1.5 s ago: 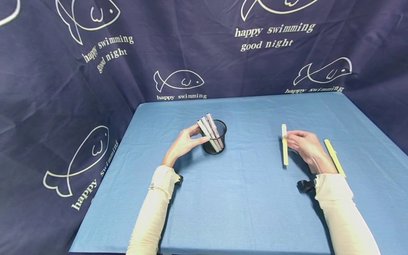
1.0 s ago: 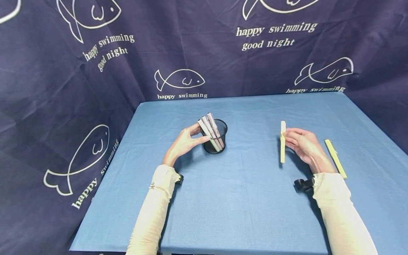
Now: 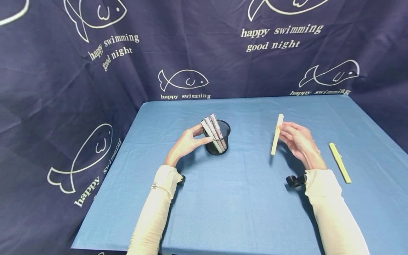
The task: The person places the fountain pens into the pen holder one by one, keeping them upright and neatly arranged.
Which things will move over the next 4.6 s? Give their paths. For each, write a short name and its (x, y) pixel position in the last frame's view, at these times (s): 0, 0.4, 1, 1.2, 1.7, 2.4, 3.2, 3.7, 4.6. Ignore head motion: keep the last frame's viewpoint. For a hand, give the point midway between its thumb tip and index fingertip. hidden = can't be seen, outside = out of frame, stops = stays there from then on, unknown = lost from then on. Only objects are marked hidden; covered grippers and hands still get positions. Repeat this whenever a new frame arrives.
yellow fountain pen: (277, 134) (270, 131) (259, 129) (257, 128) (251, 126) (243, 122) (237, 115) (229, 123) (222, 129)
right hand: (284, 125) (277, 122) (266, 120) (264, 119) (259, 117) (251, 113) (246, 107) (235, 113) (265, 116)

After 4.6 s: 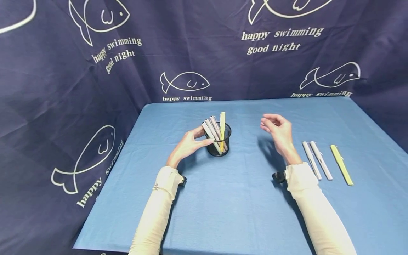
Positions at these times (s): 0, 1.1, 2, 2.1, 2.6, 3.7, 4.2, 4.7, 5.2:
white fountain pen: (312, 160) (312, 160) (312, 160) (312, 160) (312, 160) (310, 161) (311, 162) (308, 160) (305, 153)
right hand: (266, 118) (315, 134) (317, 141) (316, 141) (314, 145) (312, 150) (311, 152) (309, 149) (303, 143)

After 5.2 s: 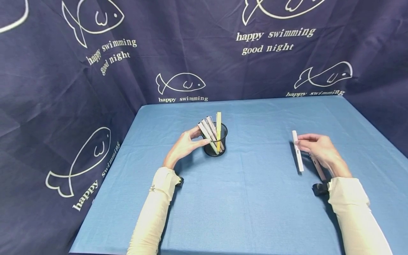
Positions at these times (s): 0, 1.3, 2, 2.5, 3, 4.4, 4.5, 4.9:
white fountain pen: (298, 151) (275, 135) (259, 131) (247, 127) (237, 123) (221, 132) stops
right hand: (298, 141) (280, 125) (264, 120) (253, 117) (243, 113) (236, 114) (238, 114) (259, 116)

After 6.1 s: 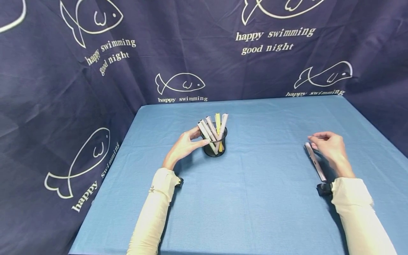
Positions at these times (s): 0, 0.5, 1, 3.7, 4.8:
white fountain pen: (315, 161) (315, 161) (315, 162) (301, 150) (265, 137)
right hand: (315, 136) (319, 143) (318, 148) (306, 141) (271, 126)

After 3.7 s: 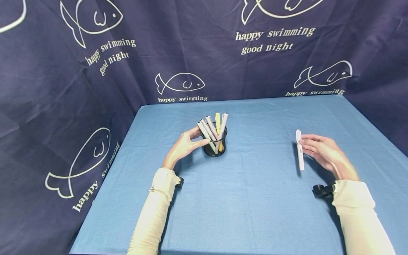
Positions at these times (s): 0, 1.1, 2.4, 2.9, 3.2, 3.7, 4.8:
white fountain pen: (300, 149) (265, 136) (248, 126) (240, 122) (237, 118) (234, 117) (226, 123)
right hand: (306, 140) (271, 126) (254, 114) (248, 110) (246, 108) (244, 106) (234, 114)

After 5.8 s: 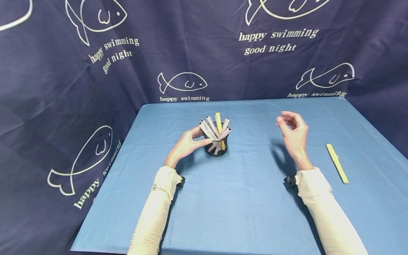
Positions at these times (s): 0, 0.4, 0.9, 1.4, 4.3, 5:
yellow fountain pen: (337, 164) (337, 164) (337, 164) (337, 164) (331, 150) (316, 141)
right hand: (285, 116) (314, 120) (337, 127) (348, 138) (335, 142) (322, 133)

